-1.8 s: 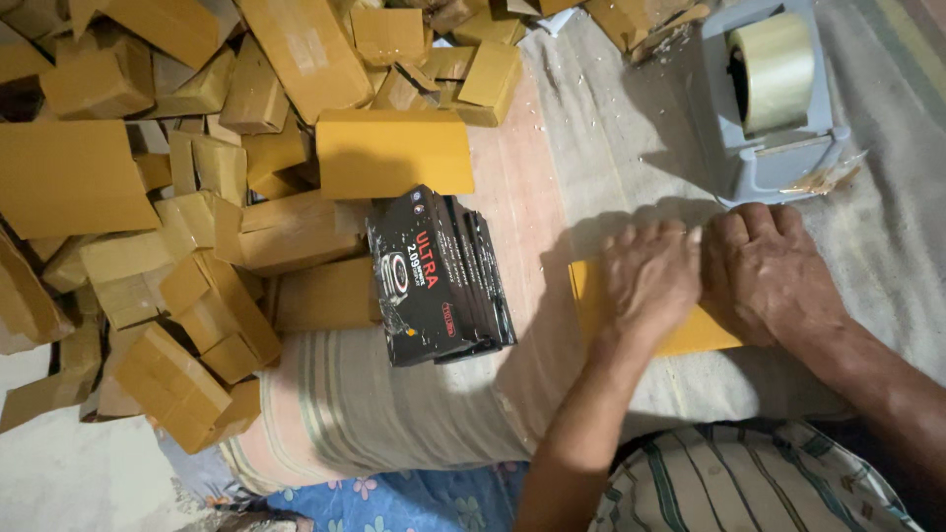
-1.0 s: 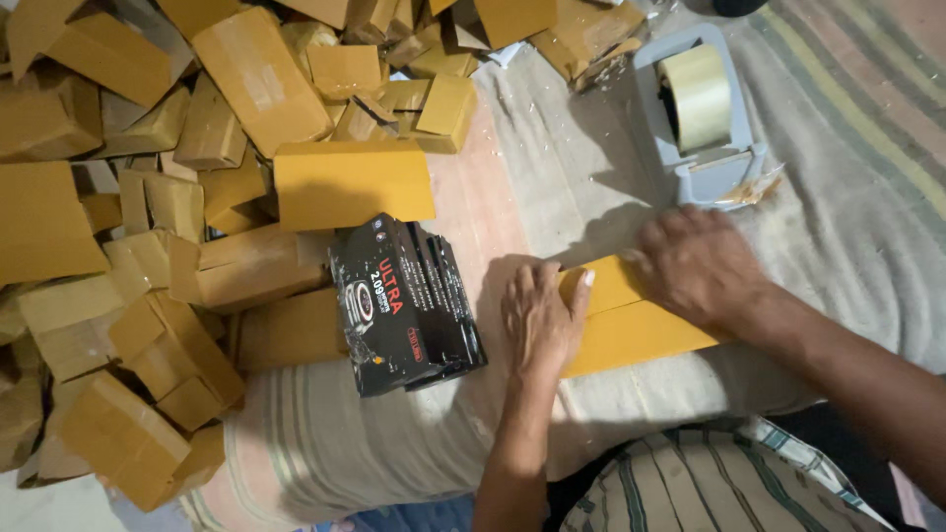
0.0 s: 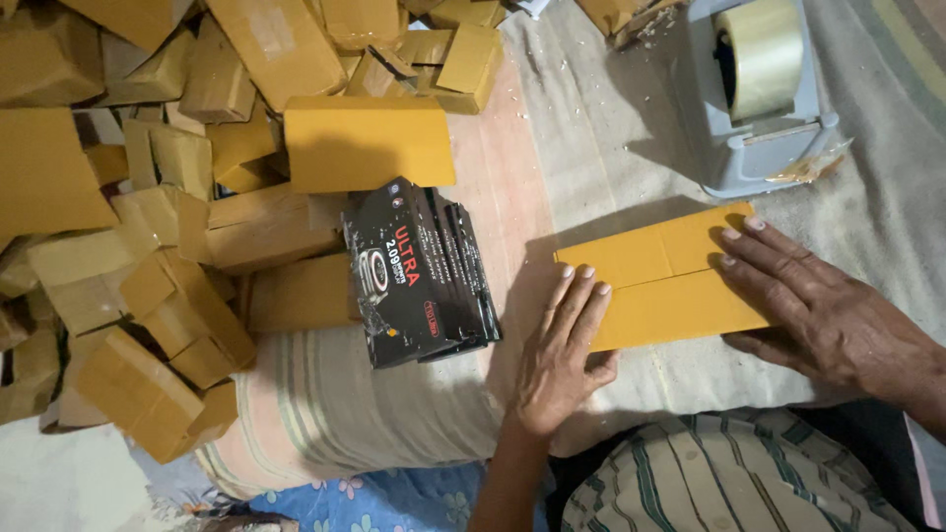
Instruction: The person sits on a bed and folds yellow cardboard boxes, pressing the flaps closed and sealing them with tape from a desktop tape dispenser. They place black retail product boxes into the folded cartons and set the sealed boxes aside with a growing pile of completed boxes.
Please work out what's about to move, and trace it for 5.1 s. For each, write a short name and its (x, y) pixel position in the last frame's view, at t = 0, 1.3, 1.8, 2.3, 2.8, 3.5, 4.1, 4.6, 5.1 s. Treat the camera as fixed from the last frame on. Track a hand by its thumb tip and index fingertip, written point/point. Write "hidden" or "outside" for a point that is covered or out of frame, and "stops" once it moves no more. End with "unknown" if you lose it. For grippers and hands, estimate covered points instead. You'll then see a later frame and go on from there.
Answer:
yellow cardboard box: (668, 278) (676, 294) (704, 310) (776, 317) (786, 311) (794, 281) (799, 288) (808, 292) (808, 295)
left hand: (615, 354)/(602, 286) (544, 285)/(552, 270) (650, 306)/(598, 225) (768, 265)/(703, 214) (780, 247)/(768, 215) (776, 213)/(758, 200) (779, 220)/(772, 197) (786, 228)/(774, 204) (789, 226)/(766, 206)
right hand: (744, 348)/(720, 260) (568, 307)/(558, 240) (716, 327)/(740, 250) (771, 308)/(783, 281) (784, 286)/(805, 254) (790, 113)/(827, 64) (827, 170)/(838, 166) (821, 179)/(869, 154) (798, 180)/(866, 143)

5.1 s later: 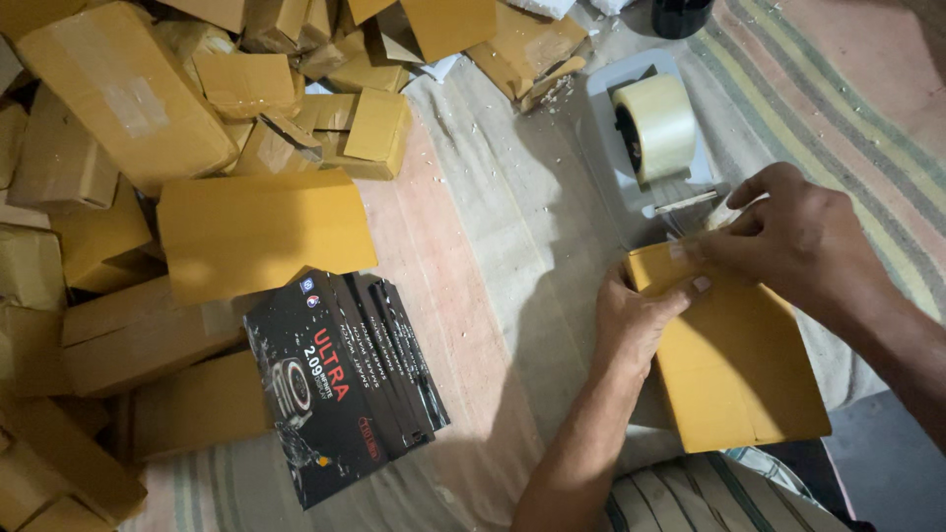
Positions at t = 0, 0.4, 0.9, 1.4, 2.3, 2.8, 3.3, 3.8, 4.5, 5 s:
yellow cardboard box: (727, 344) (726, 340) (723, 318) (742, 276) (744, 298) (750, 296) (752, 293) (762, 296) (750, 299) (764, 312)
left hand: (701, 282)/(677, 261) (698, 279)/(679, 258) (702, 256)/(677, 232) (762, 336)/(673, 247) (729, 316)/(659, 277) (719, 321)/(652, 275) (723, 313)/(654, 270) (667, 326)/(651, 267) (735, 316)/(665, 275) (766, 332)/(689, 289)
right hand: (703, 242)/(749, 205) (699, 261)/(785, 212) (702, 247)/(739, 217) (729, 305)/(783, 219) (784, 293)/(788, 249) (777, 283)/(856, 224) (794, 290)/(858, 239) (824, 318)/(865, 236) (746, 349)/(802, 240) (831, 301)/(804, 270)

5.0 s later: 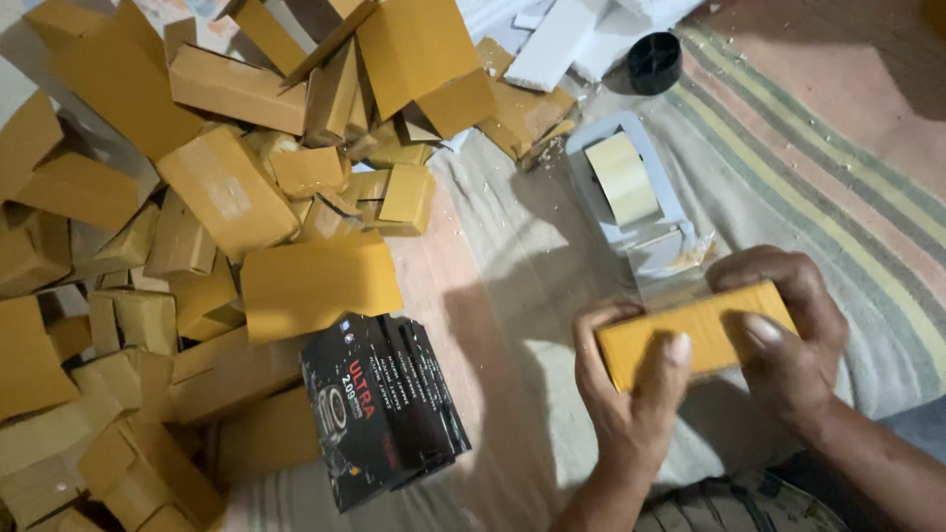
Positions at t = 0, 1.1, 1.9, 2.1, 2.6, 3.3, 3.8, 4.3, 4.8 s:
yellow cardboard box: (698, 334) (739, 381) (735, 368) (731, 365) (725, 359) (723, 360) (717, 355) (710, 349) (708, 350)
left hand: (682, 350)/(634, 317) (685, 411)/(640, 344) (641, 317)/(630, 291) (630, 306)/(626, 289) (627, 306)/(630, 281) (626, 306)/(632, 280) (644, 316)/(632, 292) (650, 319)/(646, 290) (645, 319)/(642, 290)
right hand: (755, 321)/(742, 296) (753, 341)/(754, 303) (755, 336)/(753, 281) (754, 334)/(753, 286) (764, 336)/(754, 284) (763, 339)/(753, 287) (765, 342)/(756, 285) (671, 478)/(697, 369) (642, 427)/(676, 316)

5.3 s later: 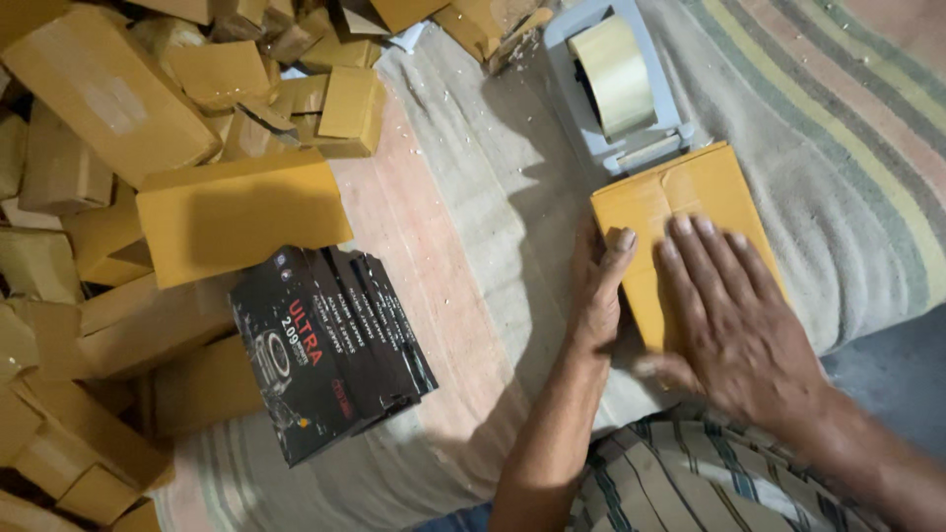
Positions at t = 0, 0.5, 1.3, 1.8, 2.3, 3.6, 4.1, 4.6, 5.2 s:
yellow cardboard box: (692, 262) (693, 262) (692, 265) (698, 269) (697, 278) (701, 261) (693, 279) (685, 210) (697, 215)
left hand: (628, 239)/(622, 212) (627, 238)/(621, 209) (629, 240)/(623, 210) (631, 235)/(627, 198) (636, 207)/(600, 181) (661, 205)/(621, 174) (649, 174)/(618, 188) (638, 114)/(609, 129) (638, 212)/(621, 203)
right hand: (639, 365)/(675, 244) (652, 401)/(671, 239) (679, 398)/(643, 286) (684, 178)/(716, 150) (683, 168)/(721, 147) (676, 181)/(726, 143) (691, 169)/(714, 131) (729, 82)/(743, 39) (734, 169)/(769, 132)

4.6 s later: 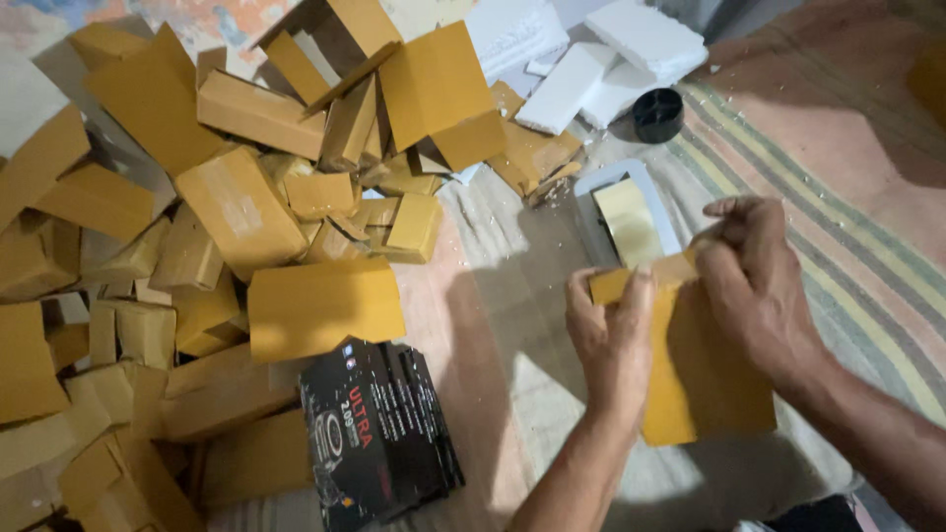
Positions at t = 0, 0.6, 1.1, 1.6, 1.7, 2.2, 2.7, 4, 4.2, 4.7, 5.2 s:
yellow cardboard box: (687, 349) (693, 357) (695, 363) (711, 404) (723, 419) (741, 426) (723, 409) (723, 407) (723, 409) (740, 410) (734, 401)
left hand: (643, 274)/(623, 279) (644, 350)/(632, 340) (651, 336)/(637, 341) (668, 407)/(661, 394) (659, 432)/(665, 417) (655, 406)/(653, 360) (666, 430)/(631, 353) (646, 376)/(629, 343) (635, 330)/(625, 319) (632, 331)/(618, 330) (624, 329)/(622, 323)
right hand: (716, 254)/(726, 222) (720, 324)/(747, 297) (729, 316)/(742, 299) (812, 374)/(805, 355) (837, 402)/(821, 386) (779, 377)/(755, 356) (768, 399)/(747, 349) (717, 332)/(734, 316) (710, 325)/(724, 313) (725, 326)/(745, 321) (733, 317)/(737, 314)

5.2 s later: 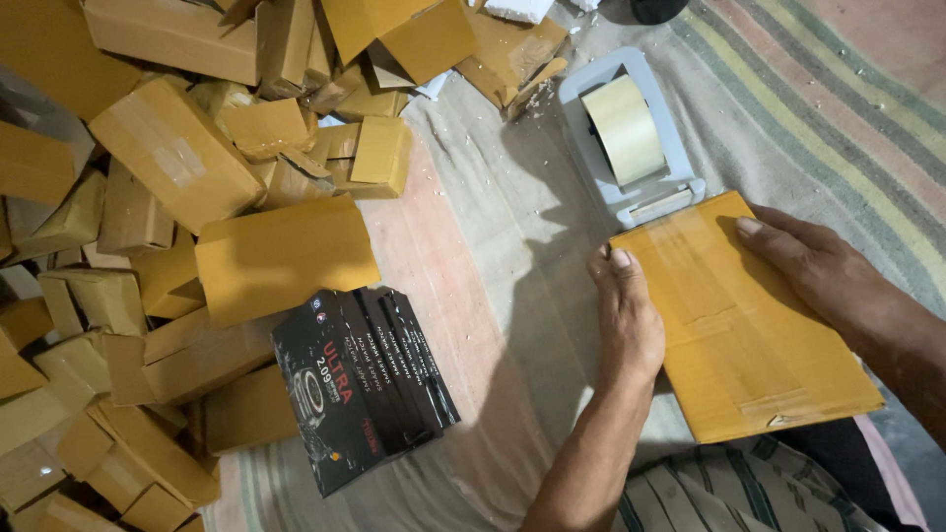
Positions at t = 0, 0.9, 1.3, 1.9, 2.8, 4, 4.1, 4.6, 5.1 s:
yellow cardboard box: (739, 318) (734, 319) (733, 320) (731, 319) (712, 315) stops
left hand: (618, 250)/(616, 241) (610, 256)/(620, 241) (610, 258)/(618, 242) (611, 260)/(614, 244) (641, 261)/(649, 256) (624, 260)/(643, 247) (624, 260)/(644, 250) stops
right hand: (742, 224)/(746, 219) (746, 234)/(742, 215) (740, 231)/(749, 212) (740, 232)/(747, 211) (731, 350)/(779, 234) (623, 343)/(641, 225) (625, 345)/(646, 228) (673, 391)/(698, 274) (732, 421)/(754, 296)

